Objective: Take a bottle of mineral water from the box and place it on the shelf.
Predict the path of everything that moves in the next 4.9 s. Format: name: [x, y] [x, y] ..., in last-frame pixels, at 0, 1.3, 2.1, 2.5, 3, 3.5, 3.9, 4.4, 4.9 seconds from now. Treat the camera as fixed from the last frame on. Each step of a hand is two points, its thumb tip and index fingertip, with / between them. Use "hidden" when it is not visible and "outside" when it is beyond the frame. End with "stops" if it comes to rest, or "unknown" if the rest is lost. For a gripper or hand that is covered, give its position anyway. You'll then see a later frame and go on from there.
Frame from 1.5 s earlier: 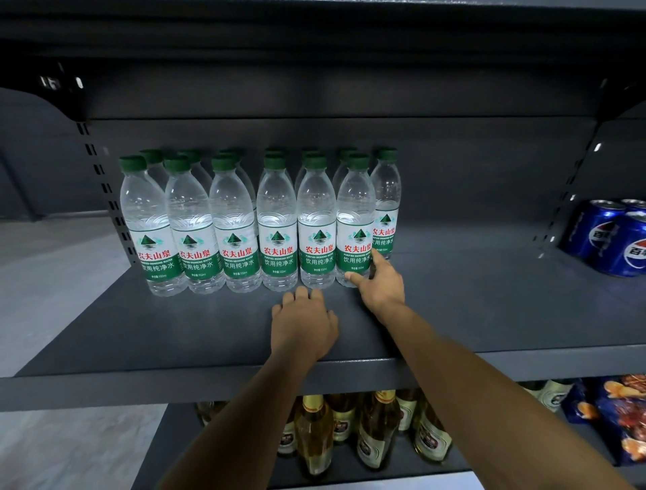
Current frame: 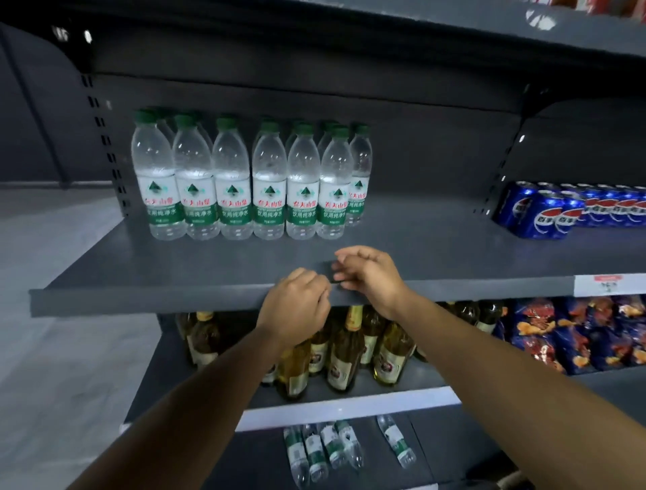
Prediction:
green-capped mineral water bottle: hidden outside outside outside outside outside [291, 479] [287, 350] [321, 214]
left hand: [322, 292]/[321, 295] outside outside outside outside outside outside/[295, 482] [300, 402]/[290, 366] [337, 258]/[335, 230]
right hand: [340, 259]/[334, 258] outside outside outside outside outside outside/[282, 467] [288, 372]/[275, 334] [330, 245]/[311, 218]

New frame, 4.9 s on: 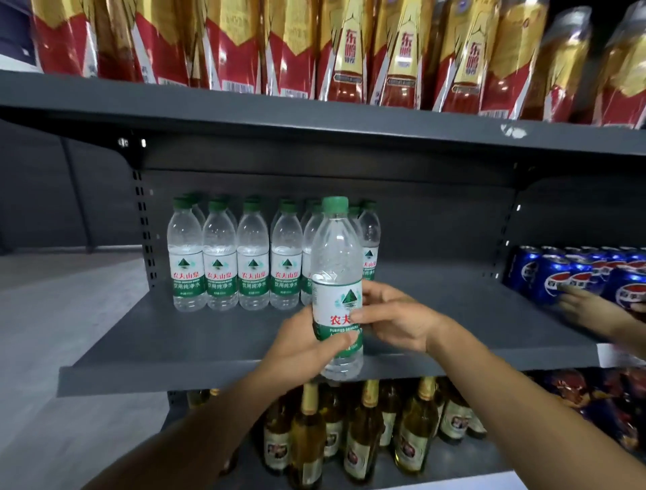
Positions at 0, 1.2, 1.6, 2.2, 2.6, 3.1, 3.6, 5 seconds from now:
green-capped mineral water bottle: [337, 291] [376, 260] [375, 260] [373, 258] [374, 257] [374, 258] [374, 258] hidden
left hand: [354, 334]/[350, 305] [344, 311]/[348, 309] [346, 315]/[350, 312] [349, 317]/[352, 315] [349, 316]/[351, 314] [349, 317]/[352, 315] [334, 308]/[342, 309] outside
right hand: [346, 321]/[327, 294] [375, 287]/[369, 265] [370, 303]/[373, 279] [369, 302]/[374, 282] [366, 300]/[375, 282] [365, 301]/[375, 282] [403, 295]/[399, 292] outside

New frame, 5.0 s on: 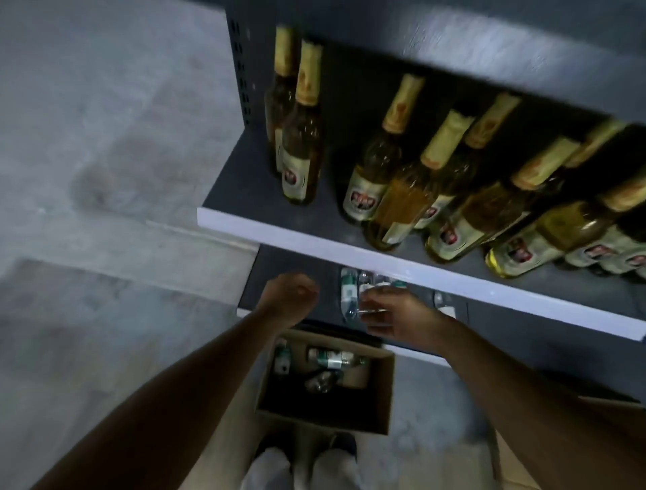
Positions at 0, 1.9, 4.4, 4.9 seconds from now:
green-capped mineral water bottle: [322, 382] [327, 387] hidden outside
left hand: [313, 291]/[317, 297] [318, 390]/[318, 371] unknown
right hand: [365, 296]/[361, 297] [358, 372]/[355, 372] outside outside

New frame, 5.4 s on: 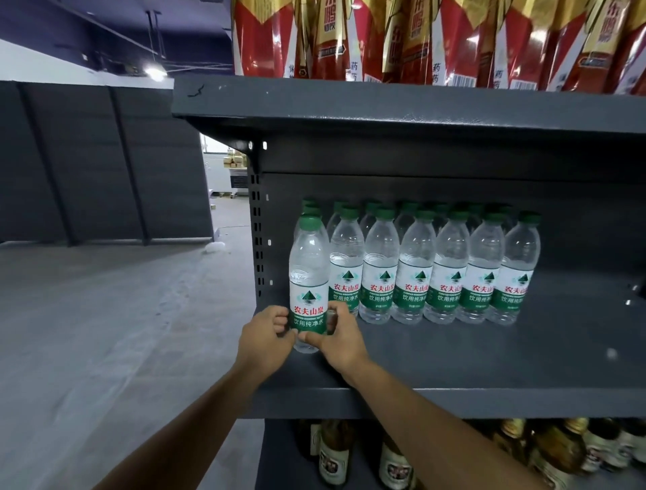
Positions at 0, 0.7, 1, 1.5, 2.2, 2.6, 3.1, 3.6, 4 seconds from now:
left hand: [293, 331]/[289, 315] [320, 292]/[300, 270] [315, 287]/[300, 270] [314, 283]/[303, 272] [308, 277]/[310, 271] [305, 313]/[295, 306] [318, 334]/[325, 338] [413, 431]/[419, 441] outside
right hand: [299, 337]/[318, 308] [305, 332]/[323, 311] [305, 331]/[320, 312] [307, 330]/[322, 311] [305, 330]/[322, 313] [304, 327]/[326, 305] [346, 338]/[349, 338] [414, 431]/[418, 444] outside

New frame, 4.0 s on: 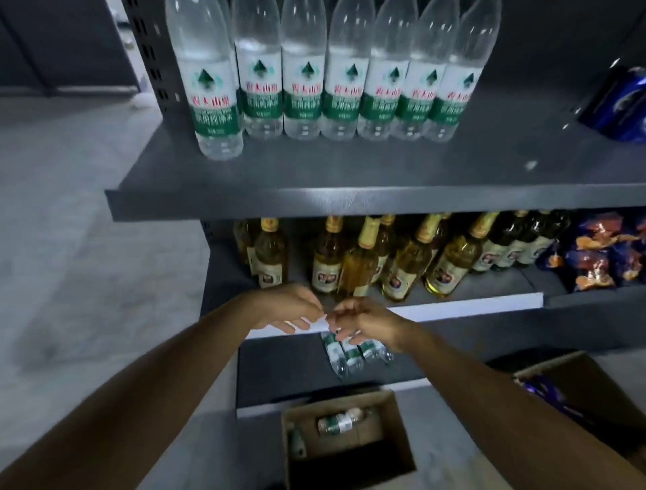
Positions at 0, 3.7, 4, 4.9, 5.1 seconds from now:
green-capped mineral water bottle: [296, 441] [337, 444] [328, 458] [303, 401] [304, 379]
left hand: [323, 314]/[323, 313] [292, 462]/[287, 454] [287, 452]/[278, 439] [310, 435]/[298, 398] [311, 418]/[300, 376]
right hand: [330, 321]/[328, 322] [320, 458]/[315, 448] [328, 474]/[325, 445] [315, 396]/[303, 386] [310, 361]/[299, 368]

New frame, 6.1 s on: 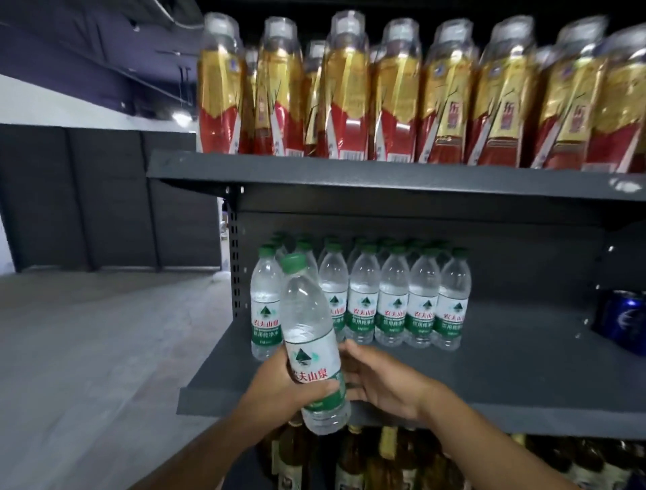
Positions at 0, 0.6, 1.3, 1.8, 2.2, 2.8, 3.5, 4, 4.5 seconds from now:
green-capped mineral water bottle: [312, 346] [312, 328] [306, 324] [306, 317] [304, 312] [303, 306] stops
left hand: [339, 390]/[330, 349] [336, 363]/[322, 331] [317, 357]/[301, 333] [311, 351]/[297, 327] [297, 350]/[288, 341] [292, 348]/[286, 353] [285, 352]/[287, 343] [287, 354]/[283, 332] [284, 358]/[282, 333]
right hand: [335, 338]/[314, 348] [306, 353]/[305, 335] [292, 348]/[304, 327] [296, 338]/[305, 316] [294, 349]/[307, 316] [295, 345]/[306, 316] [295, 345]/[308, 318] [295, 343]/[307, 312] [297, 342]/[309, 312]

